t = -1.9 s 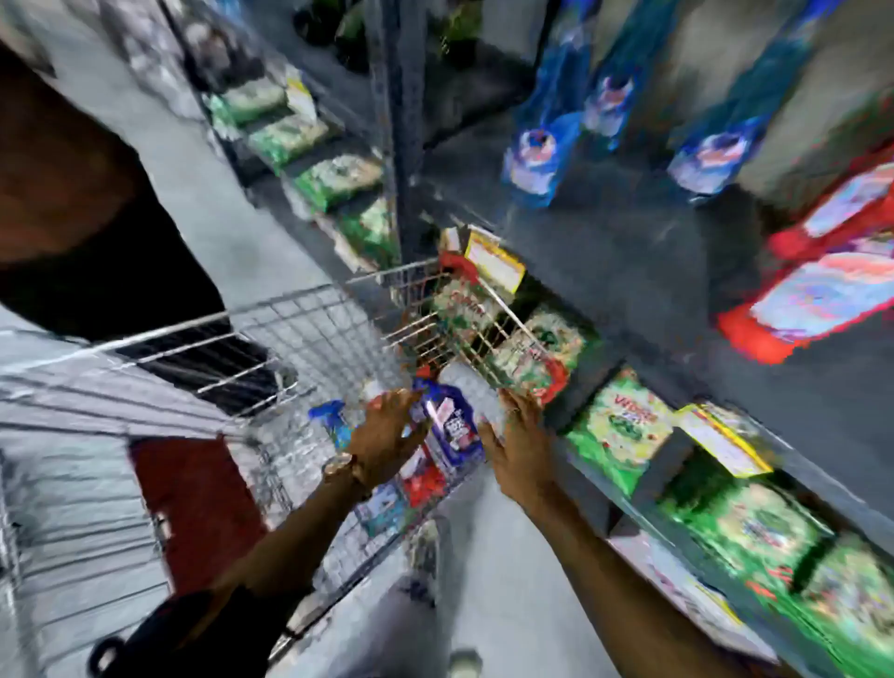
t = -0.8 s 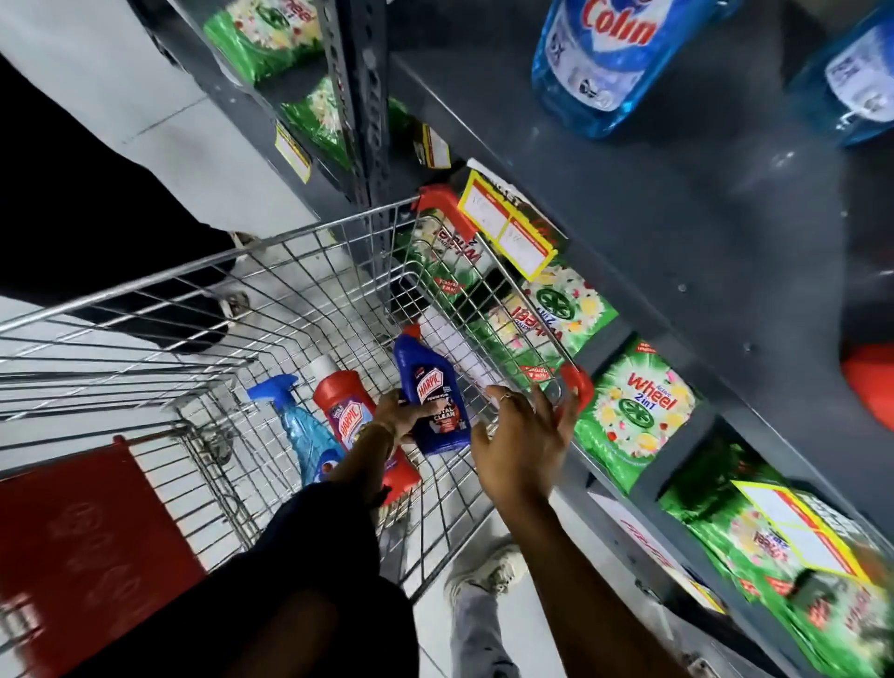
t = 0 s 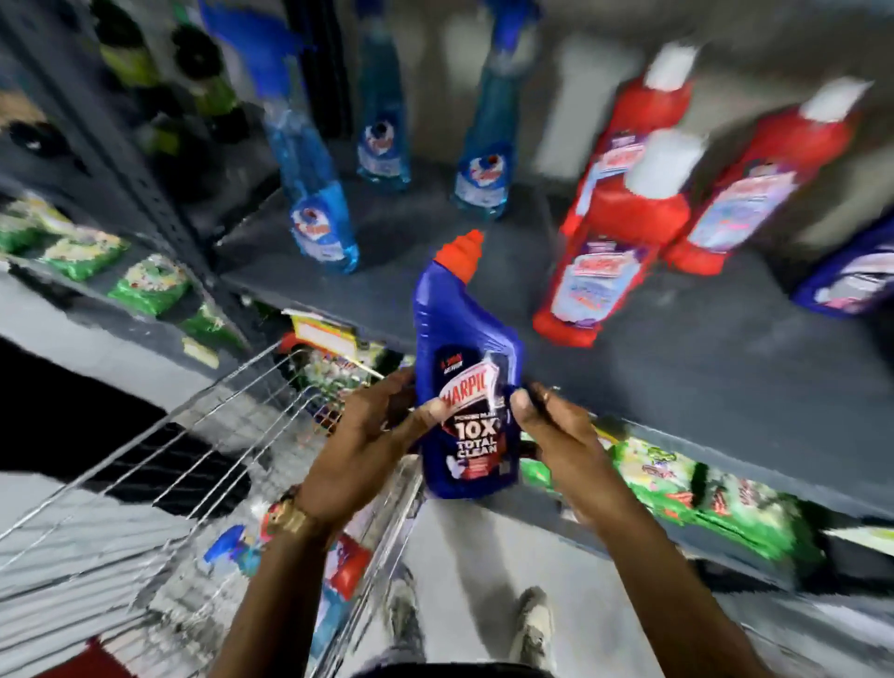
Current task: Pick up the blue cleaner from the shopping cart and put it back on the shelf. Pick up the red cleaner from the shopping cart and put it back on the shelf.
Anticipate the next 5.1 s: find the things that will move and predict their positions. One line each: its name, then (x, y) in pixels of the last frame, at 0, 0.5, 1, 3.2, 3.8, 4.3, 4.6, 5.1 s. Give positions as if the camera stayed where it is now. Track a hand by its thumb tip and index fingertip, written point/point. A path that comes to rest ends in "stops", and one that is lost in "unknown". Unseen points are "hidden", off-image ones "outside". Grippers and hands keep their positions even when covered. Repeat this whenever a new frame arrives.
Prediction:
dark blue Harpic toilet cleaner bottle: (468, 384) (713, 391) (887, 380) hidden hidden hidden hidden (887, 374)
red Harpic bathroom cleaner bottle: (339, 559) hidden hidden (324, 536) (322, 529) (292, 459) (412, 417) (602, 395)
left hand: (451, 406)/(455, 379) (710, 408)/(727, 378) (887, 393)/outside (331, 530)/(309, 553) (328, 525)/(312, 538) (288, 510)/(265, 476) (366, 438)/(382, 419) (570, 409)/(582, 396)
right hand: (511, 399)/(491, 401) (797, 439)/(766, 414) outside (338, 528)/(326, 513) (341, 524)/(330, 516) (319, 476)/(301, 487) (441, 441)/(418, 447) (661, 437)/(613, 432)

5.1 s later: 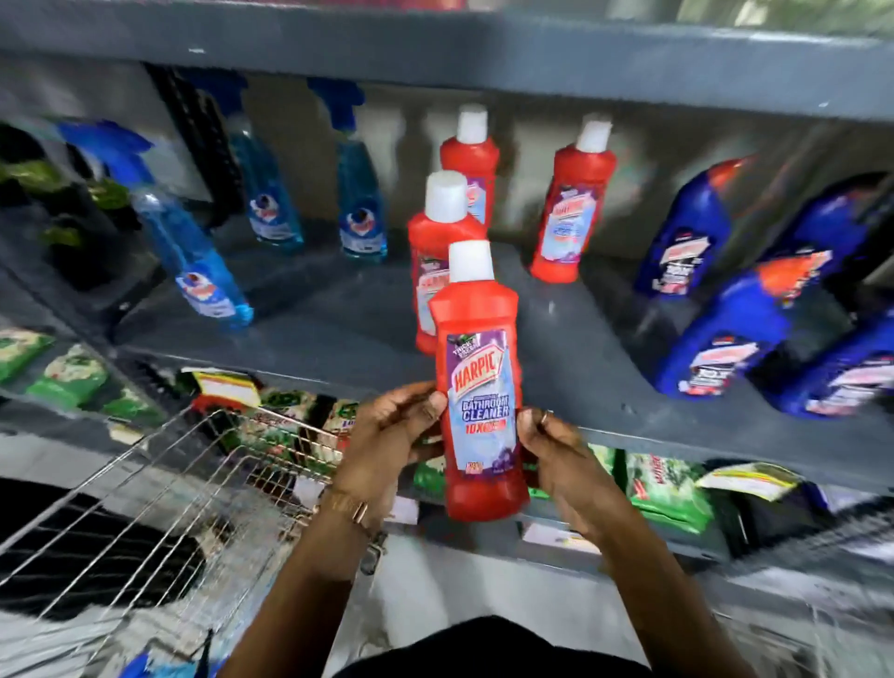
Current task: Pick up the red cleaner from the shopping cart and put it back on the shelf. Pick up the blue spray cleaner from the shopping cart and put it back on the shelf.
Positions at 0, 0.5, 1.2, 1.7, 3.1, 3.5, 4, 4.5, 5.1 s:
red Harpic bathroom cleaner bottle: (479, 391) (581, 374) (616, 309) (612, 321) stops
blue Colin spray bottle: (175, 668) hidden hidden hidden (220, 677) (230, 645) (143, 562) (220, 375) (324, 326)
left hand: (440, 403)/(451, 391) (542, 375)/(552, 358) (581, 320)/(593, 301) (571, 357)/(566, 320) (215, 676)/outside (227, 643)/(238, 666) (137, 561)/(133, 580) (193, 373)/(209, 374) (295, 336)/(313, 327)
right hand: (513, 415)/(487, 420) (616, 407)/(586, 399) (631, 343)/(628, 324) (644, 381)/(650, 356) (271, 617)/(269, 603) (265, 614)/(265, 601) (215, 544)/(220, 542) (286, 383)/(232, 396) (375, 358)/(343, 364)

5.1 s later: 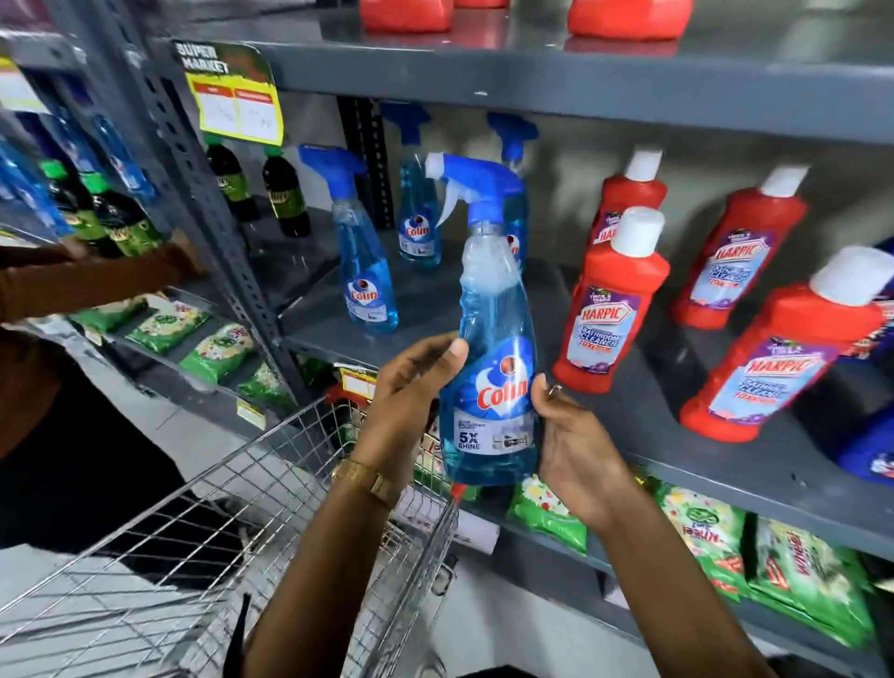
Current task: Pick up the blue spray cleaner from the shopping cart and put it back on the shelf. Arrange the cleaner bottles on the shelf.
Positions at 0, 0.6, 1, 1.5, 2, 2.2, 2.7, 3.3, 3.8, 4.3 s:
dark blue Harpic toilet cleaner bottle: (873, 447) (873, 447) (873, 447) (873, 447) (873, 447) (873, 447) (873, 447) (873, 447) (873, 447) outside
red Harpic bathroom cleaner bottle: (779, 356) (779, 356) (779, 356) (779, 356) (779, 356) (779, 356) (771, 356) (761, 348) stops
blue Colin spray bottle: (490, 343) (471, 280) (477, 271) (477, 277) stops
left hand: (462, 350)/(473, 342) (448, 299)/(457, 281) (453, 291)/(460, 269) (439, 330)/(440, 315) (442, 320)/(419, 295) (507, 384)/(465, 336) (623, 392)/(555, 326) (621, 389)/(564, 335) (626, 394)/(547, 340) (726, 484)/(676, 441)
right hand: (527, 379)/(491, 381) (492, 325)/(482, 315) (494, 314)/(490, 305) (489, 335)/(492, 323) (491, 348)/(497, 330) (564, 388)/(566, 390) (679, 404)/(747, 403) (676, 395)/(745, 394) (755, 437)/(847, 450) (834, 444)/outside

